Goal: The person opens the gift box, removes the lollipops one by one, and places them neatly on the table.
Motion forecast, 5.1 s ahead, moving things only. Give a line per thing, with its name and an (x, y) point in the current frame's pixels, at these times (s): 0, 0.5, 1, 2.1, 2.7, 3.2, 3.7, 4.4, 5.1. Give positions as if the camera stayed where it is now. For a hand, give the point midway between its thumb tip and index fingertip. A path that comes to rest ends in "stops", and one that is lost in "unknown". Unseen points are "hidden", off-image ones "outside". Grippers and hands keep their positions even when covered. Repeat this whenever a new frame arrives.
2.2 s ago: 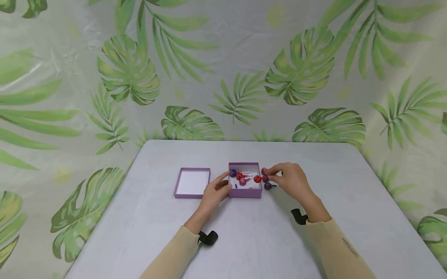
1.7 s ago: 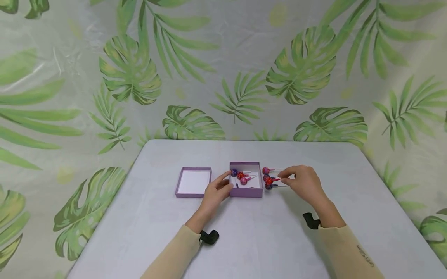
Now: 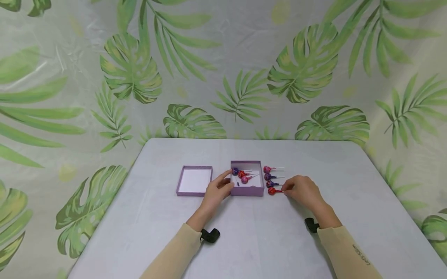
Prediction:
pink lollipop: hidden hidden hidden hidden hidden hidden (249, 179) (256, 176) (271, 185)
right hand: (286, 191) (284, 180) (264, 172) (243, 183) (242, 183) (245, 179) (253, 172) (266, 170) (282, 181)

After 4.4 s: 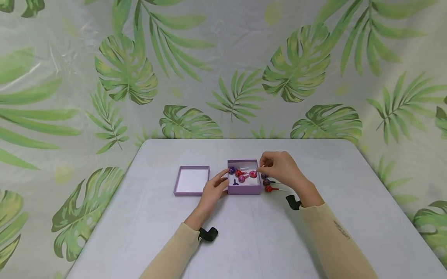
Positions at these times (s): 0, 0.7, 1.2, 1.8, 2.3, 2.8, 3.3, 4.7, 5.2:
pink lollipop: (253, 174) (267, 183) (269, 195) (268, 198) stops
right hand: (262, 169) (278, 179) (279, 190) (283, 195) (288, 196) (289, 194) (284, 180) (239, 181) (238, 182)

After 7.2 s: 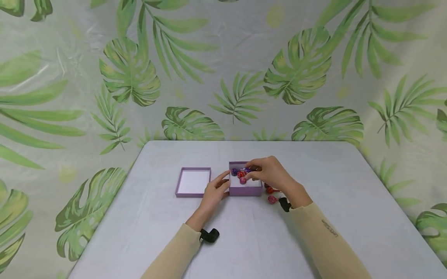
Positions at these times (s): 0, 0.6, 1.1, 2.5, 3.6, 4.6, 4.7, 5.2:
purple lollipop: (247, 170) (262, 176) (269, 187) (275, 172) stops
right hand: (248, 172) (266, 176) (273, 188) (281, 172) (294, 174) stops

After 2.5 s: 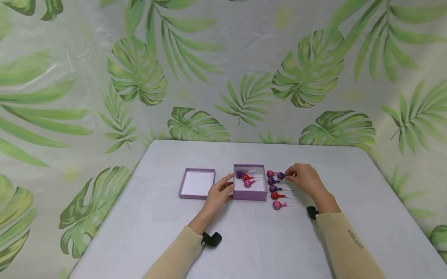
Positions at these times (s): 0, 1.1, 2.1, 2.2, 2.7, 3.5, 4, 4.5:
right hand: (287, 176) (301, 179) (300, 179) (299, 178) (298, 177) (287, 168) (273, 170) (254, 174)

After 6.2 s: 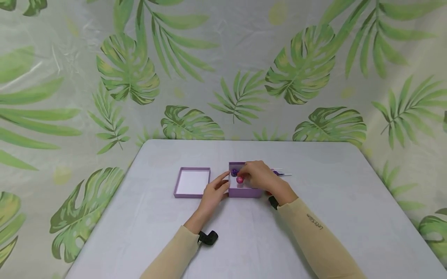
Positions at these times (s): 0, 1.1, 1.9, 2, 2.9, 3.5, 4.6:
pink lollipop: (240, 179) (258, 175) (274, 178) (275, 179) (277, 182) stops
right hand: (245, 176) (266, 171) (281, 172) (282, 173) (289, 180) (294, 183) (275, 168)

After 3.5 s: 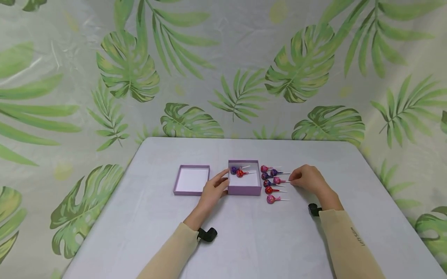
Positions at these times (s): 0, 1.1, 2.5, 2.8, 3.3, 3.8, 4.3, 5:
red lollipop: (240, 174) (240, 174) (237, 174) (239, 174) (237, 178) (239, 179) (242, 174) (255, 171)
right hand: (293, 181) (274, 165) (243, 175) (248, 177) (248, 176) (243, 172) (249, 167) (264, 165)

